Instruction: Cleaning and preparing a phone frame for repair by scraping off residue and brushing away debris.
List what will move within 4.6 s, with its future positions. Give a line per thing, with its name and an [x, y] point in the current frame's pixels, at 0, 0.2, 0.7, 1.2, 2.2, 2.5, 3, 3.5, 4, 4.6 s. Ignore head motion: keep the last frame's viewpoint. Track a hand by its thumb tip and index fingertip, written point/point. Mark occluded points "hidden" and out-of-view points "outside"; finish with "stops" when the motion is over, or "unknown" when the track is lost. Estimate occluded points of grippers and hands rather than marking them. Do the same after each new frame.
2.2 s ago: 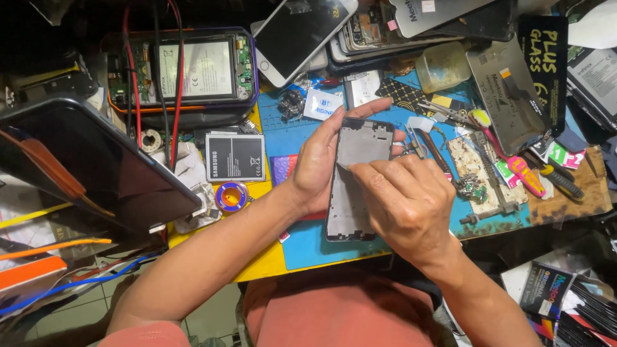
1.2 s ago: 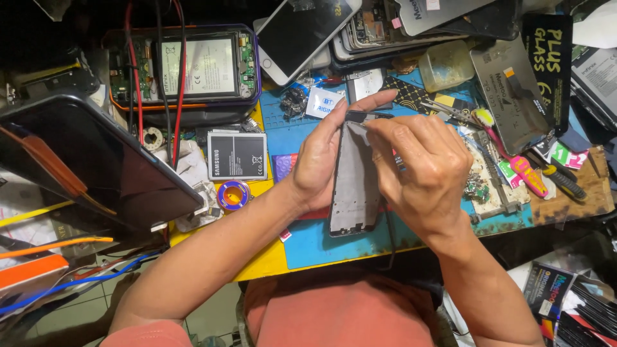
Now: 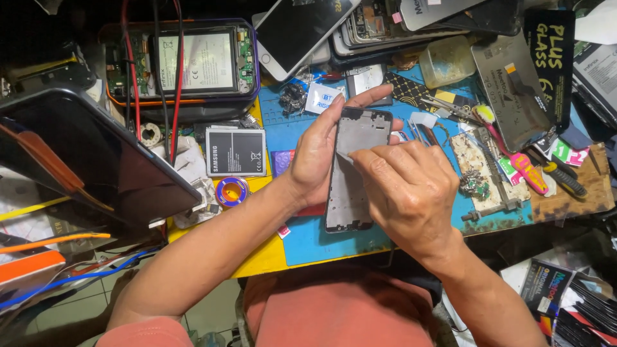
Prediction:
gray phone frame with black rim: [357, 170] [355, 168] [357, 164] [351, 155] [326, 135] [330, 137] [389, 202] [376, 193] [373, 164] [364, 151]
pink and yellow toothbrush: [511, 152] [511, 152] [511, 152] [511, 152] [511, 152] [511, 152] [511, 152] [506, 153] [492, 153] [452, 136]
snap-off knife blade: [346, 157] [341, 180] [339, 194] [330, 211] [372, 159] [383, 169] [405, 186] stops
left hand: [342, 96]/[387, 89] [338, 94]/[386, 88] [338, 91]/[385, 86] [326, 83]/[372, 75] [309, 80]/[339, 44] [313, 91]/[335, 44] [367, 231]/[359, 219] [380, 197]/[368, 207] [382, 161]/[383, 165] [367, 149]/[334, 169]
right hand: [371, 154]/[355, 154] [372, 177]/[347, 176] [364, 192]/[347, 190] [349, 210]/[334, 208] [377, 169]/[377, 160] [371, 184]/[370, 174] [438, 193]/[420, 180] [495, 148]/[495, 144] [522, 166]/[516, 153] [483, 146]/[472, 128]

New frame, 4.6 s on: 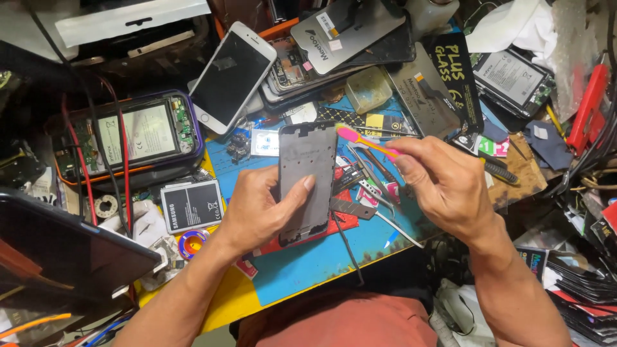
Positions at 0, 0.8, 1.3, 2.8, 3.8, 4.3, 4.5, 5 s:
gray phone frame with black rim: [307, 182] [269, 153] [280, 157] [295, 173] [251, 151] [232, 152] stops
pink and yellow toothbrush: [388, 151] [374, 219] [348, 228] [365, 145] [331, 216] [370, 170] [388, 154] [383, 154]
left hand: [308, 181]/[283, 203] [273, 153]/[283, 152] [273, 148]/[284, 179] [240, 142]/[324, 151] [190, 138]/[278, 111] [169, 159]/[261, 108] [177, 168]/[262, 110] [177, 169]/[263, 112]
right hand: [402, 161]/[391, 146] [380, 226]/[366, 212] [358, 231]/[344, 221] [377, 149]/[372, 139] [341, 223]/[335, 210] [377, 176]/[377, 167] [398, 156]/[395, 152] [376, 162]/[376, 150]

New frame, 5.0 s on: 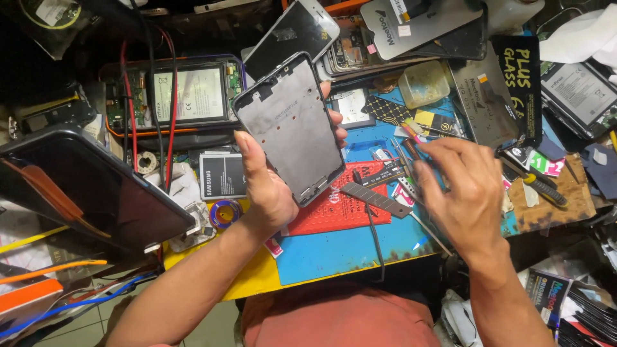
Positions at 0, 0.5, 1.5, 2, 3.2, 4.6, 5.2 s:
gray phone frame with black rim: [290, 129] [296, 135] [299, 140] [304, 146] [307, 139] [326, 138] [329, 140]
snap-off knife blade: [376, 200] hidden hidden hidden [370, 196] [341, 177] [343, 183]
left hand: [235, 136]/[321, 91] [242, 122]/[325, 94] [243, 136]/[333, 100] [257, 160]/[336, 106] [271, 124]/[327, 105] [304, 140]/[349, 133] [311, 147]/[348, 130]
right hand: [420, 161]/[423, 149] [343, 200]/[345, 206] [356, 186]/[358, 185] [359, 183]/[356, 184] [370, 203]/[373, 196] [361, 184]/[351, 179] [360, 191]/[350, 183]

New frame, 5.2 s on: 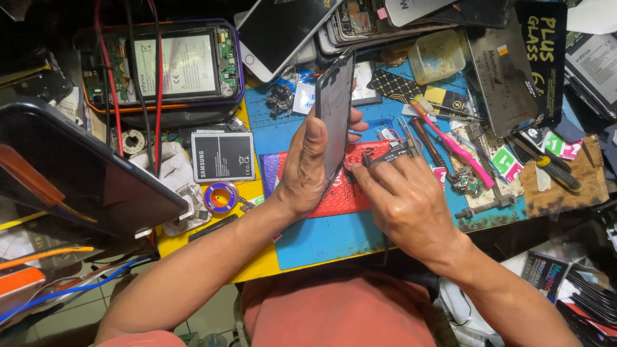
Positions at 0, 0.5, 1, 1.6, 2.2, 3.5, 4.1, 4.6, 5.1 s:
gray phone frame with black rim: [334, 120] [332, 120] [329, 121] [335, 119] [340, 122] [342, 122] [340, 121] [333, 122] [295, 103]
snap-off knife blade: [349, 168] [348, 163] [350, 151] [355, 144] [351, 160] [353, 167] [350, 171] [351, 172] [378, 190]
left hand: [314, 127]/[354, 109] [310, 122]/[354, 112] [307, 117]/[354, 109] [317, 117]/[353, 102] [322, 114]/[362, 98] [328, 121]/[362, 99] [324, 120]/[360, 101] [310, 117]/[352, 99] [239, 86]/[324, 58]
right hand: [366, 175]/[355, 167] [368, 169]/[357, 164] [364, 159]/[359, 155] [372, 152]/[363, 148] [372, 172]/[358, 165] [372, 173]/[357, 168] [368, 179]/[356, 173] [372, 180]/[358, 175] [374, 198]/[373, 183]

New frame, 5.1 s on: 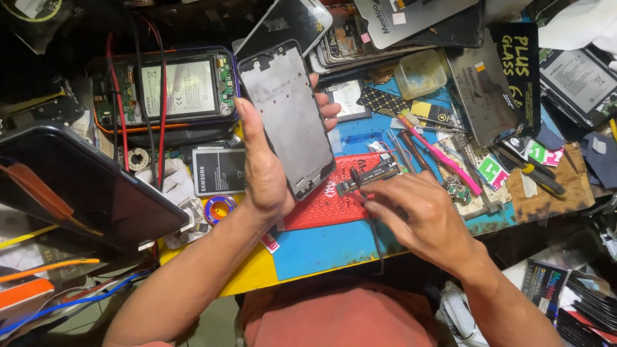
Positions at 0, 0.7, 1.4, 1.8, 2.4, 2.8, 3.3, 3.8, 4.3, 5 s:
gray phone frame with black rim: [287, 120] [295, 128] [276, 120] [279, 127] [295, 137] [296, 138] [315, 143] [320, 146] [313, 143] [313, 142]
pink and yellow toothbrush: [440, 155] [412, 149] [381, 177] [408, 141] [421, 143] stops
left hand: [236, 105]/[314, 78] [243, 118]/[324, 87] [218, 125]/[308, 78] [216, 110]/[313, 82] [235, 121]/[325, 95] [241, 123]/[319, 93] [288, 154]/[333, 107] [297, 164]/[338, 106] [287, 153]/[334, 111] [286, 153]/[334, 104]
right hand: [366, 206]/[364, 192] [421, 154]/[412, 138] [400, 189]/[367, 170] [426, 156]/[410, 134] [353, 181]/[351, 180] [357, 167]/[350, 171] [352, 180]/[371, 169] [348, 169]/[371, 165] [348, 179]/[369, 176] [349, 178]/[370, 177]

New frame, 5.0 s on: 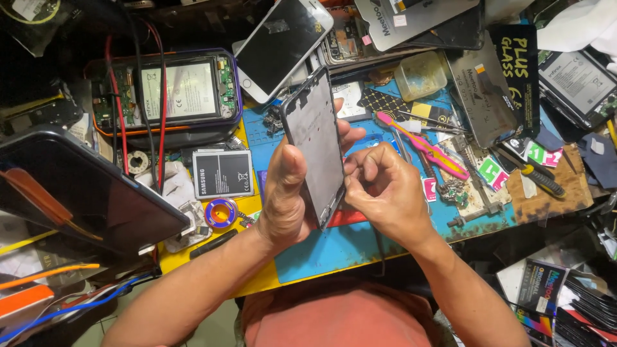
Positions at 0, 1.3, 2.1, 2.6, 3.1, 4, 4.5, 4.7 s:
gray phone frame with black rim: [314, 146] [321, 148] [312, 146] [311, 143] [306, 142] [304, 139] [315, 145] [303, 138]
left hand: [288, 157]/[335, 107] [297, 165]/[341, 109] [285, 151]/[337, 106] [282, 145]/[337, 116] [269, 131]/[331, 104] [267, 133]/[328, 98] [289, 143]/[336, 106] [269, 129]/[325, 98]
right hand: [349, 181]/[371, 179] [348, 173]/[372, 175] [347, 180]/[368, 179] [354, 183]/[376, 180] [352, 173]/[368, 188] [358, 182]/[372, 184] [351, 168]/[361, 189] [391, 156]/[396, 155]

